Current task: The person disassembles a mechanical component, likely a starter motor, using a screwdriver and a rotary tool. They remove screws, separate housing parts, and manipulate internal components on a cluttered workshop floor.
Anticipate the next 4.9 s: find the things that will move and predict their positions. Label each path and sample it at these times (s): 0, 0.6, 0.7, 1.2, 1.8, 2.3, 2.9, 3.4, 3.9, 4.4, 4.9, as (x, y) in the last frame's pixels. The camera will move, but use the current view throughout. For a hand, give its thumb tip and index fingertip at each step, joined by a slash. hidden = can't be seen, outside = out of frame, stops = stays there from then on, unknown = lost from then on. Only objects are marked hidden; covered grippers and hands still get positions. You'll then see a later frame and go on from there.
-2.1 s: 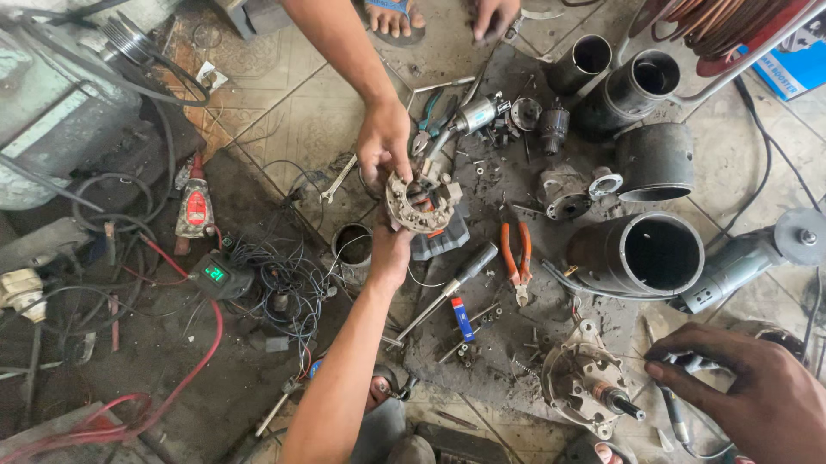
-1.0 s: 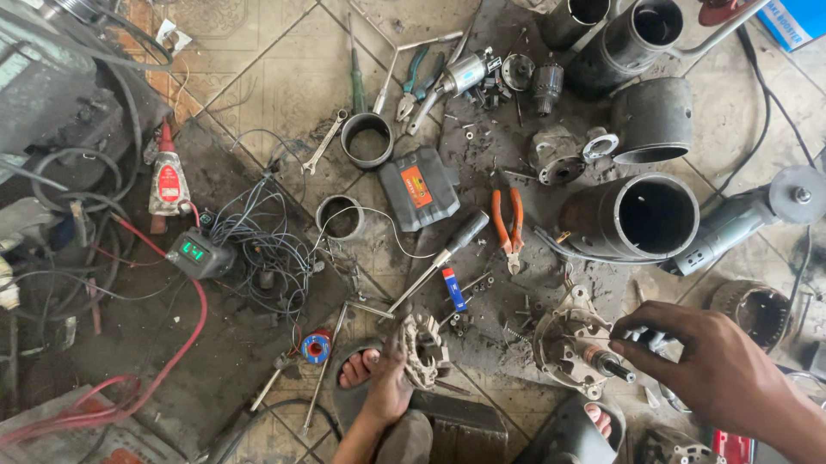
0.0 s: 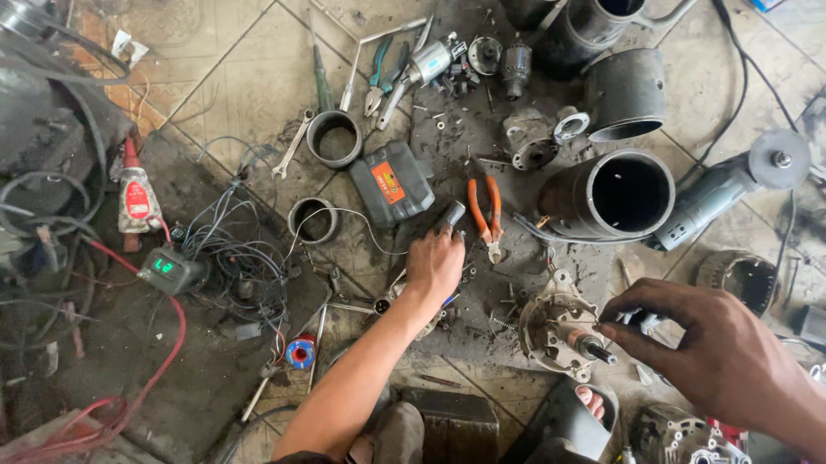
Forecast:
ring-shaped alternator rectifier and brush holder assembly: (421, 317) (421, 317) (421, 317) (421, 317) (403, 299) (392, 353) outside outside outside outside outside
thin metal pin: hidden hidden hidden (516, 371) (561, 316) (549, 340) (556, 404) outside outside outside hidden
left hand: (450, 244)/(452, 239) (471, 335)/(465, 326) (493, 374)/(488, 361) (506, 381)/(503, 363) (428, 338)/(417, 272) (392, 391)/(368, 301) outside/(401, 427) outside/(456, 430) outside/(463, 425) outside/(456, 431) outside/(446, 430)
right hand: (606, 334)/(617, 318) (560, 365)/(564, 347) (541, 387)/(536, 367) (539, 394)/(537, 377) (579, 321)/(575, 309) (591, 356)/(588, 339) outside outside outside/(578, 462) outside outside

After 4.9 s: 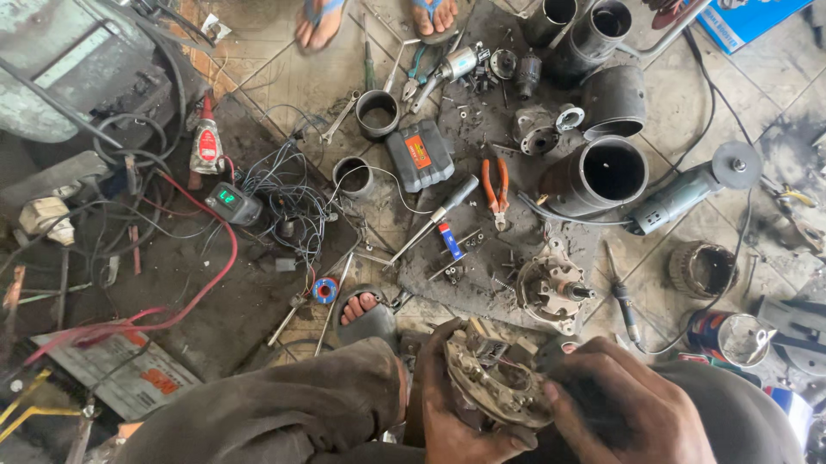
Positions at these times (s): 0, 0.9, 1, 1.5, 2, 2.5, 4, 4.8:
ring-shaped alternator rectifier and brush holder assembly: (497, 378) (491, 379) (488, 380) (486, 383) (449, 265) (629, 218) (591, 225) (586, 221)
thin metal pin: hidden hidden hidden hidden (674, 219) (658, 239) hidden hidden
left hand: (527, 435)/(460, 320) (520, 425)/(454, 326) (522, 424)/(456, 325) (521, 416)/(453, 319) (480, 349)/(427, 210) (633, 292)/(585, 165) (592, 316)/(535, 168) (583, 317)/(535, 170)
right hand: (552, 392)/(559, 372) (547, 408)/(551, 385) (547, 409)/(551, 387) (554, 403)/(560, 376) (703, 246)/(711, 233) (678, 266)/(686, 251) (594, 268)/(588, 262) (579, 271)/(582, 259)

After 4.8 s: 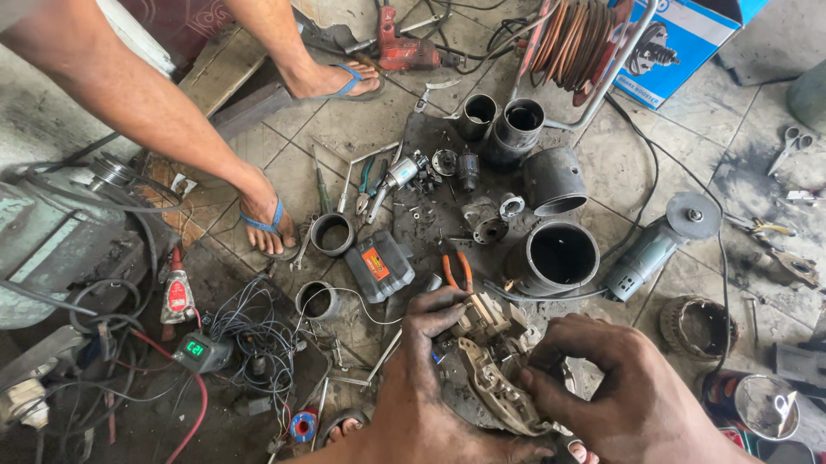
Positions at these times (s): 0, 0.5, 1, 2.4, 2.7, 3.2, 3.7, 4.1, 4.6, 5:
ring-shaped alternator rectifier and brush holder assembly: (503, 361) (504, 373) (487, 371) (485, 366) (487, 367) (494, 374) (497, 385) (507, 383) (487, 352) (482, 357)
left hand: (537, 453)/(452, 314) (544, 458)/(457, 322) (525, 446)/(451, 331) (517, 442)/(457, 340) (504, 442)/(463, 355) (481, 401)/(485, 406) (480, 455)/outside (480, 450)/(489, 463) (475, 389)/(481, 398) (472, 409)/(482, 408)
right hand: (532, 389)/(534, 372) (525, 378)/(532, 367) (499, 365)/(507, 352) (506, 378)/(514, 360) (509, 378)/(514, 361) (512, 401)/(510, 377) (524, 421)/(521, 397) (534, 409)/(531, 391) (500, 373)/(491, 348) (505, 379)/(498, 353)

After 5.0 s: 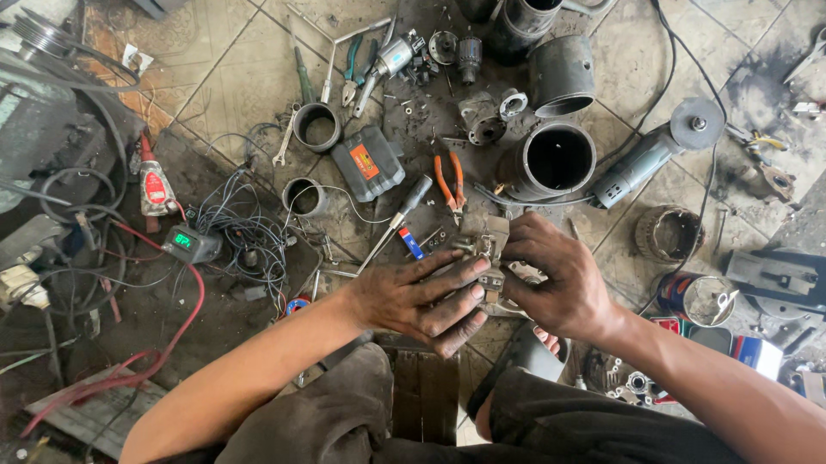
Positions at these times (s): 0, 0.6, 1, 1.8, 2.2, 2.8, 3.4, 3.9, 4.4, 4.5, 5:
left hand: (464, 309)/(476, 314) (464, 322)/(471, 330) (461, 323)/(472, 335) (463, 327)/(470, 335) (466, 314)/(469, 332) (462, 320)/(468, 334) stops
right hand: (503, 284)/(501, 258) (504, 288)/(509, 268) (506, 300)/(506, 276) (506, 306)/(505, 281) (509, 305)/(509, 269) (505, 309)/(518, 258) (500, 314)/(511, 266) (493, 310)/(490, 273) (493, 312)/(499, 283) (492, 312)/(499, 282) (497, 306)/(503, 283)

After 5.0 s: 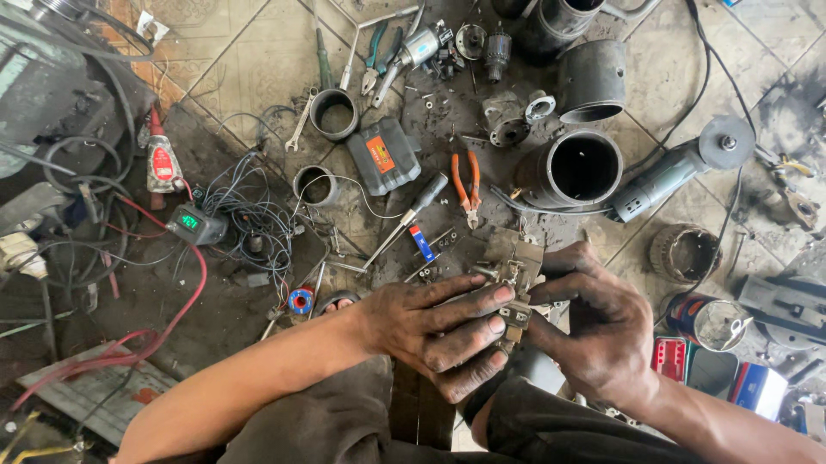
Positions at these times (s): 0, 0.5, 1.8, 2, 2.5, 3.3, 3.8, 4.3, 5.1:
left hand: (482, 341)/(490, 358) (484, 343)/(496, 355) (476, 329)/(490, 349) (474, 326)/(488, 347) (483, 332)/(487, 351) (483, 348)/(490, 357) (478, 357)/(490, 361) (480, 350)/(491, 363) (474, 359)/(487, 361)
right hand: (524, 324)/(534, 302) (529, 328)/(537, 309) (515, 326)/(524, 306) (515, 322)/(520, 293) (525, 325)/(525, 297) (530, 324)/(526, 297) (530, 328)/(526, 304) (522, 328)/(519, 310) (527, 334)/(528, 313)

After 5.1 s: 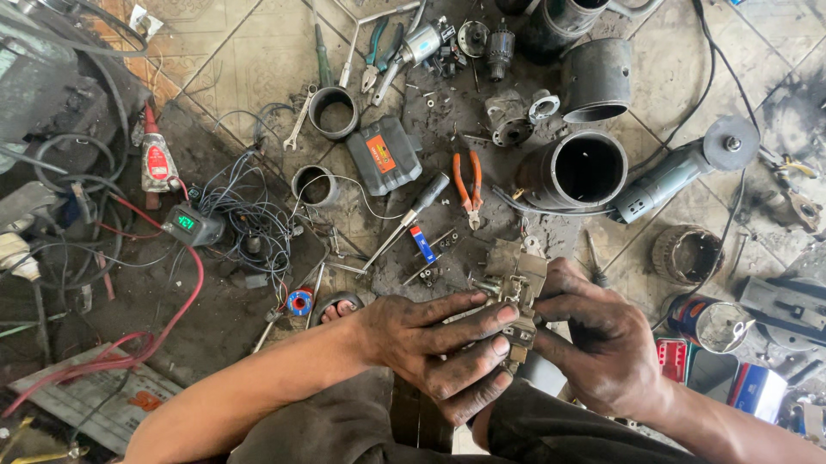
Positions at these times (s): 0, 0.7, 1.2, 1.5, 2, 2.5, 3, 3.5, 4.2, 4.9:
ring-shaped alternator rectifier and brush holder assembly: (515, 302) (513, 298) (512, 298) (516, 300) (517, 305) (521, 307) (517, 306) (516, 306) (511, 311) (466, 290)
left hand: (478, 369)/(493, 374) (482, 352)/(491, 370) (486, 355)/(494, 372) (485, 353)/(492, 373) (491, 354)/(493, 365) (498, 362)/(496, 376) (487, 358)/(492, 377) (478, 369)/(493, 375) (479, 367)/(489, 375) (453, 325)/(460, 318)
right hand: (533, 345)/(534, 323) (528, 332)/(523, 322) (527, 333)/(523, 322) (526, 338)/(525, 337) (529, 340)/(522, 334) (532, 342)/(525, 337) (531, 357)/(528, 334) (535, 346)/(530, 330) (529, 349)/(529, 331) (512, 318)/(513, 299)

